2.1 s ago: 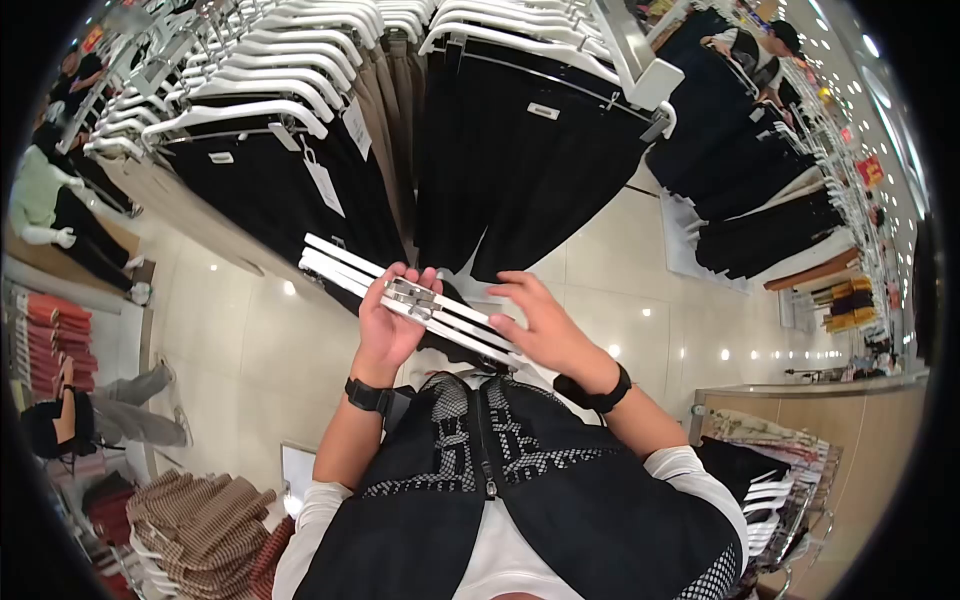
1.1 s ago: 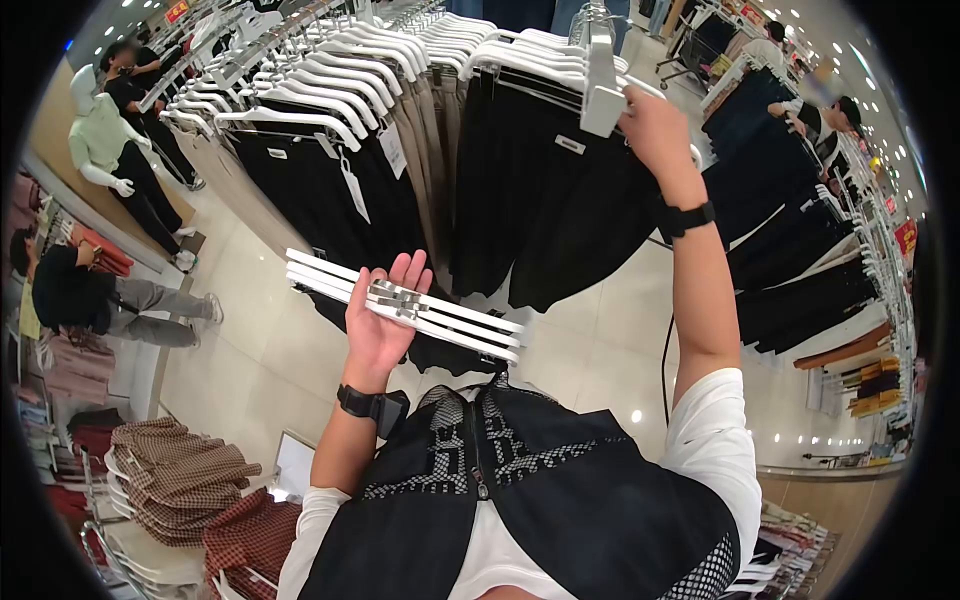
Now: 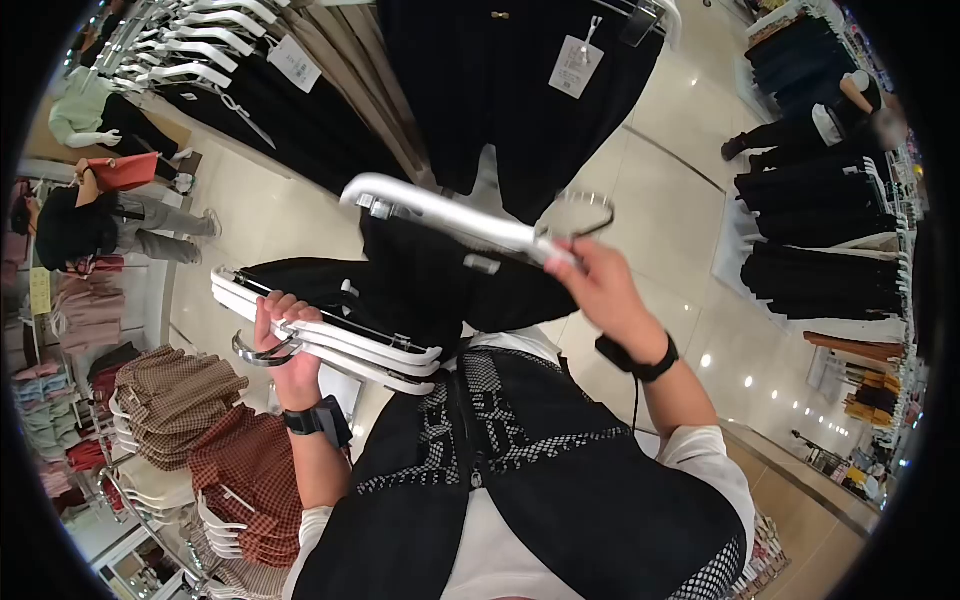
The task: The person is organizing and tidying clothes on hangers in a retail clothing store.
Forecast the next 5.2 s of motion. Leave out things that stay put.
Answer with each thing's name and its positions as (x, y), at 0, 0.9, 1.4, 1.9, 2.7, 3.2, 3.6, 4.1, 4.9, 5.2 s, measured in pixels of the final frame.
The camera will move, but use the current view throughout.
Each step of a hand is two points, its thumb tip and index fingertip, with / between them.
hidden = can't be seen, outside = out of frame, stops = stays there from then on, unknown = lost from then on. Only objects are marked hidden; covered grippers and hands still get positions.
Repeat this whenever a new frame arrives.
black pants on white hanger: (465, 270) (268, 231) (370, 204) (426, 81) outside stops
black pants on white hanger: (342, 312) (328, 241) (330, 231) (352, 202) (385, 209) (438, 145) (499, 104) (502, 85) (490, 26) (490, 26)
black pants on white hanger: (333, 330) (319, 255) (318, 244) (340, 216) (379, 228) (413, 208) (392, 206) (392, 200) (409, 183) (468, 158)
black pants on white hanger: (326, 348) (317, 266) (314, 255) (335, 230) (377, 244) (407, 226) (386, 224) (385, 216) (399, 211) (407, 230)
left hand: (258, 299)/(267, 311) (233, 242)/(272, 202) (224, 216)/(251, 178) (251, 196)/(272, 139) (321, 182)/(325, 140) (364, 149)/(389, 115) (328, 156)/(349, 120) (330, 148)/(353, 112) (367, 155)/(394, 102) (371, 189)/(407, 140)
right hand: (547, 266)/(554, 256) (296, 273)/(287, 244) (466, 229)/(477, 216) outside (448, 219)/(450, 206) (501, 151)/(524, 148) (632, 64)/(660, 80) (585, 23)/(614, 11) (455, 207)/(482, 208) (544, 146)/(576, 148)

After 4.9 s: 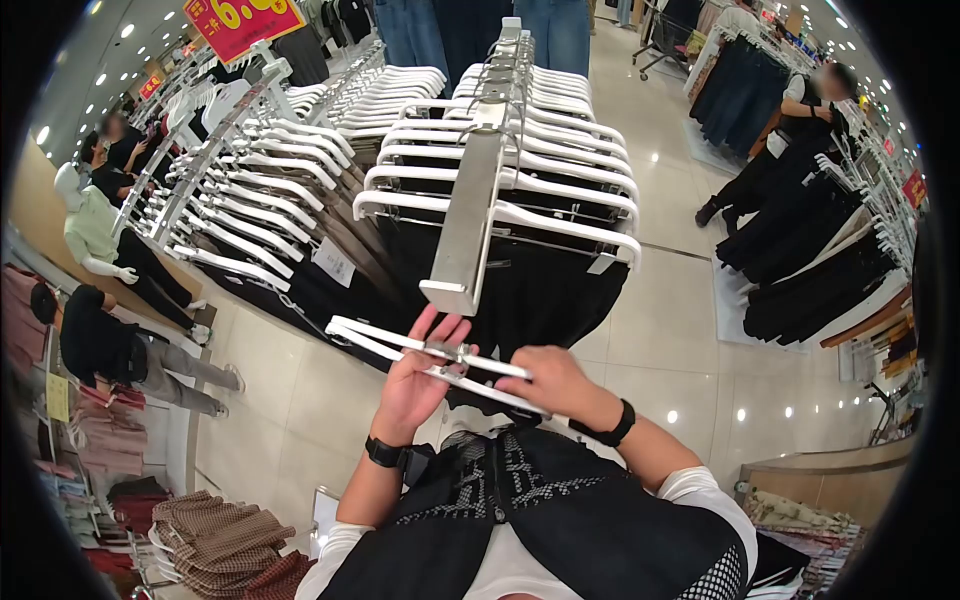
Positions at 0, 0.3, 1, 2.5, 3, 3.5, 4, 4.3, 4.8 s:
black pants on white hanger: (447, 357) (494, 332) (479, 248) stops
black pants on white hanger: (441, 381) (451, 396) (442, 389) (464, 310) (480, 320) stops
left hand: (430, 356)/(438, 306) (436, 380)/(454, 336) (417, 370)/(429, 327) (399, 380)/(423, 362) (402, 448)/(409, 452) (424, 408)/(427, 402) (492, 437)/(494, 440) (534, 398)/(533, 402) (535, 410)/(534, 417)
right hand: (501, 382)/(520, 377) (561, 329)/(583, 323) (567, 299)/(586, 288) (598, 307)/(613, 274) (616, 353)/(650, 324) (631, 370)/(662, 340) (698, 388)/(714, 359) (697, 401)/(705, 373) (710, 347)/(711, 324)

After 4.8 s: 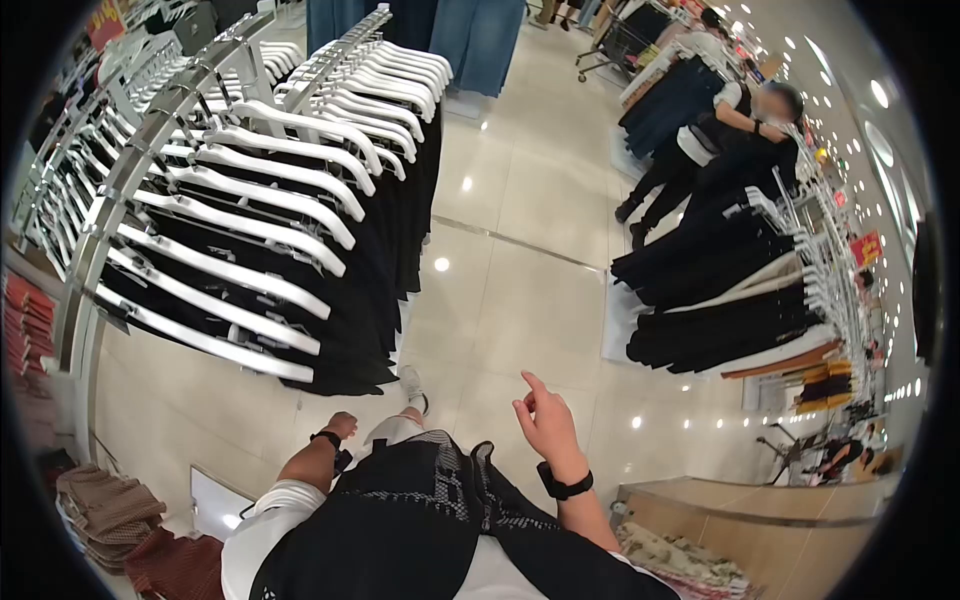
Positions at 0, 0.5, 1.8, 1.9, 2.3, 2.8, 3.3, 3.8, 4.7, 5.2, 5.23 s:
left hand: (356, 418)/(357, 424) (372, 410)/(373, 416) (444, 73)/(437, 60) (438, 62)/(424, 50) (439, 58)/(404, 49) (431, 59)/(410, 52) (425, 60)/(428, 60) (417, 67)/(422, 68) (413, 54)/(421, 58) stops
right hand: (515, 406)/(523, 377) (493, 270)/(490, 261) (497, 103)/(490, 100) (497, 96)/(490, 93) (458, 75)/(451, 75) (408, 54)/(401, 57) (373, 38)/(359, 34) (348, 51)/(337, 42) (333, 47)/(337, 41) (348, 48)/(345, 40) (347, 47)/(344, 39)

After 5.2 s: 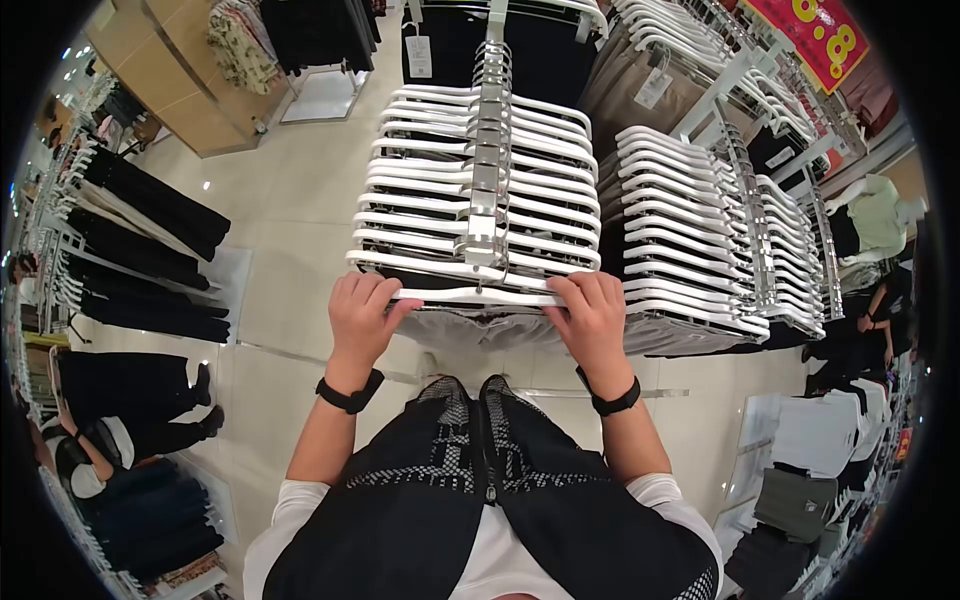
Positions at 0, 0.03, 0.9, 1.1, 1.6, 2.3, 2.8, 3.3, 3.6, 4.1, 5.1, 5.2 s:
light gray pants on white hanger: (477, 318) (477, 318) (443, 333) (440, 339) (428, 354) (460, 365) (447, 371) (449, 370) (448, 358) (444, 353) (432, 338) (426, 336)
black trousers on white hanger: (474, 276) (474, 276) (474, 276) (465, 292) (484, 303) (519, 323) (522, 325) (464, 340) (453, 345) (445, 339) (433, 324) (428, 324)
gray pants on white hanger: (474, 250) (474, 250) (474, 250) (474, 250) (474, 250) (474, 250) (474, 250) (474, 250) (474, 250) (474, 250) (474, 250) (465, 290)
left hand: (417, 302)/(395, 288) (417, 301)/(395, 287) (424, 307)/(397, 317) (419, 308)/(385, 326) (387, 310)/(360, 343) (432, 328)/(408, 324) (428, 334)/(397, 338) (456, 334)/(443, 305) (435, 332)/(426, 330) (435, 339)/(428, 333) (413, 321)/(403, 319) (414, 315)/(395, 319)
right hand: (548, 307)/(554, 284) (550, 305)/(556, 285) (546, 302)/(553, 279) (534, 297)/(540, 284) (582, 296)/(586, 282) (607, 337)/(608, 307) (616, 334)/(616, 308) (517, 368)/(522, 319) (506, 387)/(499, 342) (513, 370)/(495, 333) (542, 284)/(546, 258) (536, 281)/(541, 260)

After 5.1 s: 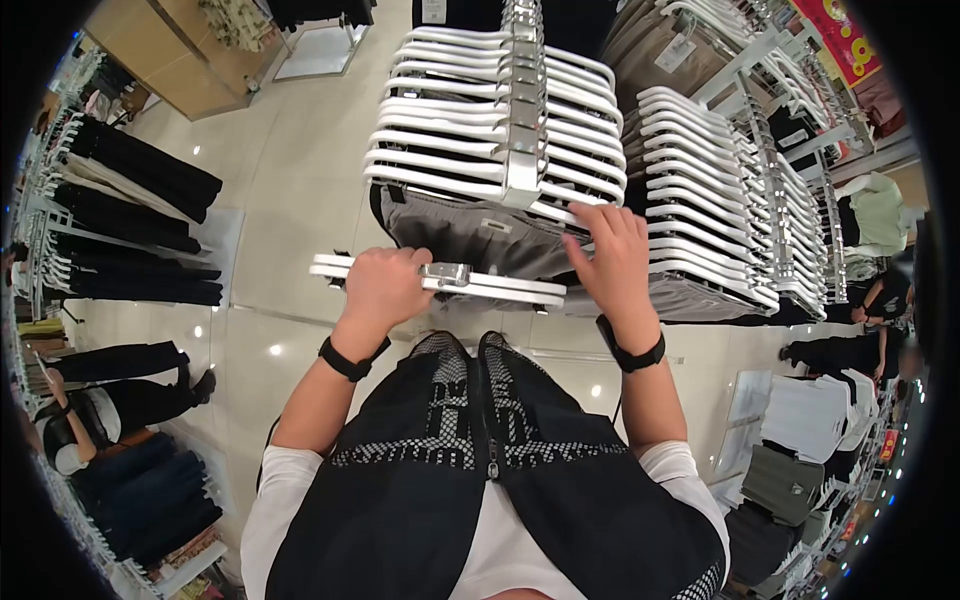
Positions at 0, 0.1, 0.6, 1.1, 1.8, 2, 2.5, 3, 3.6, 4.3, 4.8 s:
light gray pants on white hanger: (442, 292) (437, 289) (437, 298) (410, 289) (444, 300) (462, 312) (448, 348) (418, 346) (408, 311) (408, 312) (419, 309)
black trousers on white hanger: (446, 277) (440, 275) (443, 274) (409, 261) (458, 285) (482, 299) (458, 343) (424, 341) (406, 296) (409, 303) (422, 296)
gray pants on white hanger: (487, 237) (485, 239) (489, 247) (432, 261) (459, 279) (476, 287) (451, 317) (424, 316) (421, 285) (422, 285) (431, 279)
black trousers on white hanger: (494, 177) (494, 177) (494, 177) (494, 177) (494, 177) (494, 177) (488, 228) (489, 256) (454, 279) (478, 225) (501, 167)
left hand: (427, 273)/(417, 270) (430, 266)/(409, 271) (425, 256)/(407, 261) (427, 256)/(420, 234) (423, 286)/(420, 270) (437, 296)/(429, 287) (399, 338)/(397, 328) (379, 313)/(379, 310) (397, 272)/(392, 267) (391, 277)/(388, 267) (389, 280)/(391, 269)
right hand: (570, 236)/(576, 208) (563, 232)/(569, 211) (581, 256)/(581, 238) (495, 314)/(505, 305) (519, 331)/(525, 301) (539, 326)/(541, 290) (564, 218)/(571, 201) (579, 269)/(599, 250) (523, 317)/(543, 305) (558, 211)/(559, 194) (566, 201)/(572, 183)

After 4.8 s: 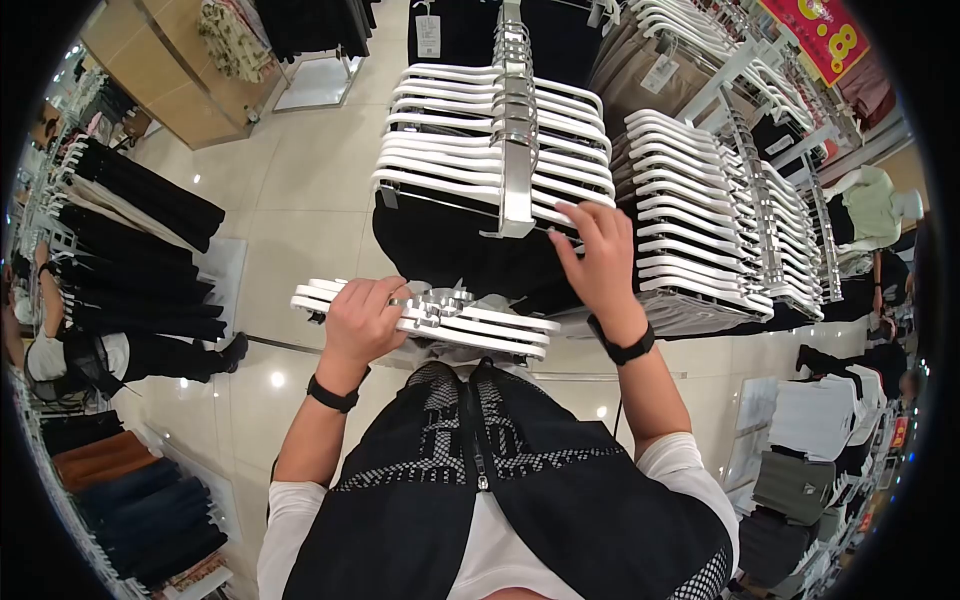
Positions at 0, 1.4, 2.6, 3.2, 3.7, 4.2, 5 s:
light gray pants on white hanger: (425, 334) (444, 333) (440, 316) (442, 305) (490, 289) stops
black trousers on white hanger: (429, 321) (457, 321) (497, 279) (507, 258) stops
gray pants on white hanger: (435, 306) (488, 261) (496, 221) stops
left hand: (396, 308)/(398, 298) (438, 296)/(424, 300) (437, 278)/(414, 257) (440, 269)/(415, 280) (480, 240)/(474, 242) (483, 264)/(466, 213) (473, 252)/(453, 203)
right hand: (558, 228)/(563, 210) (557, 235)/(563, 226) (594, 280)/(591, 268) (576, 282)/(577, 256) (584, 297)/(581, 276) (583, 293)/(596, 259) (568, 271)/(587, 235)

